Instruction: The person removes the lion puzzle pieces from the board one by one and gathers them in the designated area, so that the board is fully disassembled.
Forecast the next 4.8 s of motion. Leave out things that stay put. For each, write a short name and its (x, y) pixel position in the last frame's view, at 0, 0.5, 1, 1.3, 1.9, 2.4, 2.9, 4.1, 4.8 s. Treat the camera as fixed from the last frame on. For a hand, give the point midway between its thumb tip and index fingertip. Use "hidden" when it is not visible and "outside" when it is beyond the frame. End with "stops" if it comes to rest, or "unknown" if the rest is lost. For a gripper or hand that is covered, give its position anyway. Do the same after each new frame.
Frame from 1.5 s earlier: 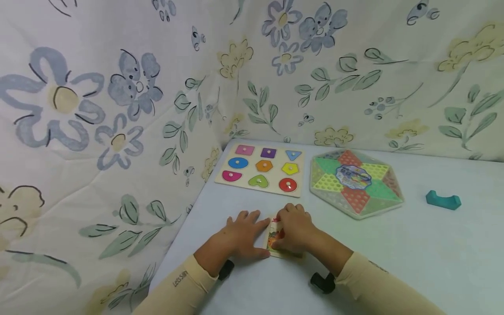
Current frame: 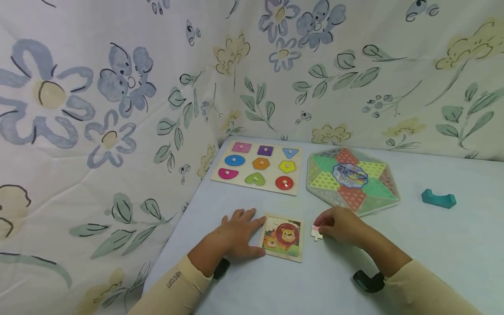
top-middle lion puzzle piece with red mane: (283, 225) (283, 225) (283, 225) (283, 225) (280, 225) (280, 222) (307, 217) (336, 238) hidden
right hand: (317, 231) (314, 227) (280, 229) (275, 234) (275, 233) (277, 226) (304, 217) (335, 233) (301, 230)

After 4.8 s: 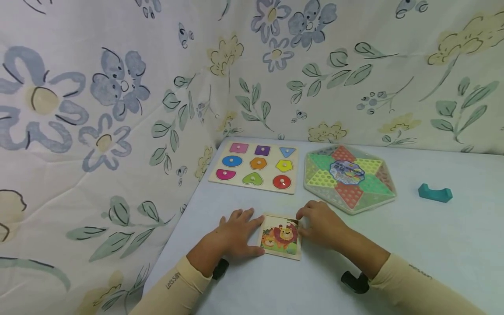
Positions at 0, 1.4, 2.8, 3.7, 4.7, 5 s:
top-right lion puzzle piece with dark corner: (293, 225) (292, 219) (360, 241) stops
right hand: (298, 228) (287, 224) (360, 239) (352, 233) (266, 238) (265, 237)

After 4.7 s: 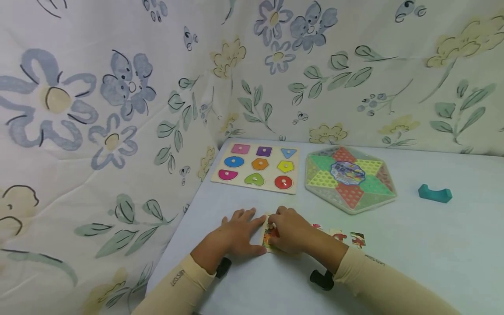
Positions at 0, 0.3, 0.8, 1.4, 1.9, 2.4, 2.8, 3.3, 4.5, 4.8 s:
middle-left lion puzzle piece with foliage: (269, 232) (268, 231) (268, 230) (269, 228) (289, 220) (317, 231) (316, 248) (316, 247) hidden hidden
right hand: (268, 237) (266, 236) (265, 235) (267, 231) (288, 223) (318, 233) (317, 248) (316, 248) (276, 239) (277, 238)

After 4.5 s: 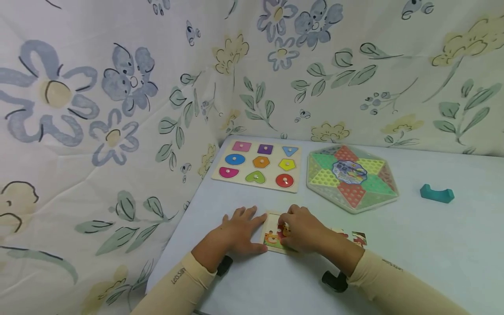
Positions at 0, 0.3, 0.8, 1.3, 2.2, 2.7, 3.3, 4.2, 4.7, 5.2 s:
center lion puzzle piece with face and mane: (282, 231) (282, 230) (282, 229) (286, 225) (335, 249) (338, 252) (338, 252) hidden hidden hidden
right hand: (278, 238) (278, 237) (279, 231) (286, 225) (338, 247) (338, 248) (336, 246) (292, 240) stops

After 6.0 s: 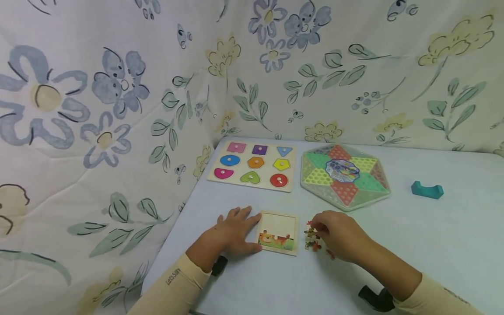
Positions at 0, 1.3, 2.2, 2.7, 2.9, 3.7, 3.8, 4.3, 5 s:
middle-right lion puzzle piece with cheek and mane: (312, 234) (352, 253) (356, 252) stops
bottom-left lion puzzle piece with orange cub: (265, 239) (265, 239) (265, 239) (265, 239) (263, 238) (264, 236) (265, 235) (272, 232) (312, 261)
right hand: (315, 234) (354, 254) (288, 235) (263, 240) (263, 240) (262, 234) (262, 235) (272, 232) (311, 258)

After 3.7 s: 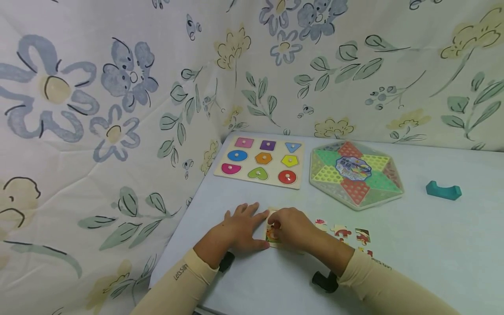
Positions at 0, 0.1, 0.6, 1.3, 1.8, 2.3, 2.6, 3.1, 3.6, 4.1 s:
bottom-left lion puzzle piece with orange cub: (272, 234) (272, 233) (281, 230) (321, 260) (321, 264) stops
bottom-middle lion puzzle piece with body and grass: (284, 239) (284, 239) (284, 239) (284, 239) (284, 239) (284, 239) (284, 239) (282, 239) (282, 240) (300, 236)
right hand: (270, 232) (270, 233) (280, 230) (320, 258) (319, 261) (313, 252) (293, 245) (280, 245) (280, 241) (303, 235)

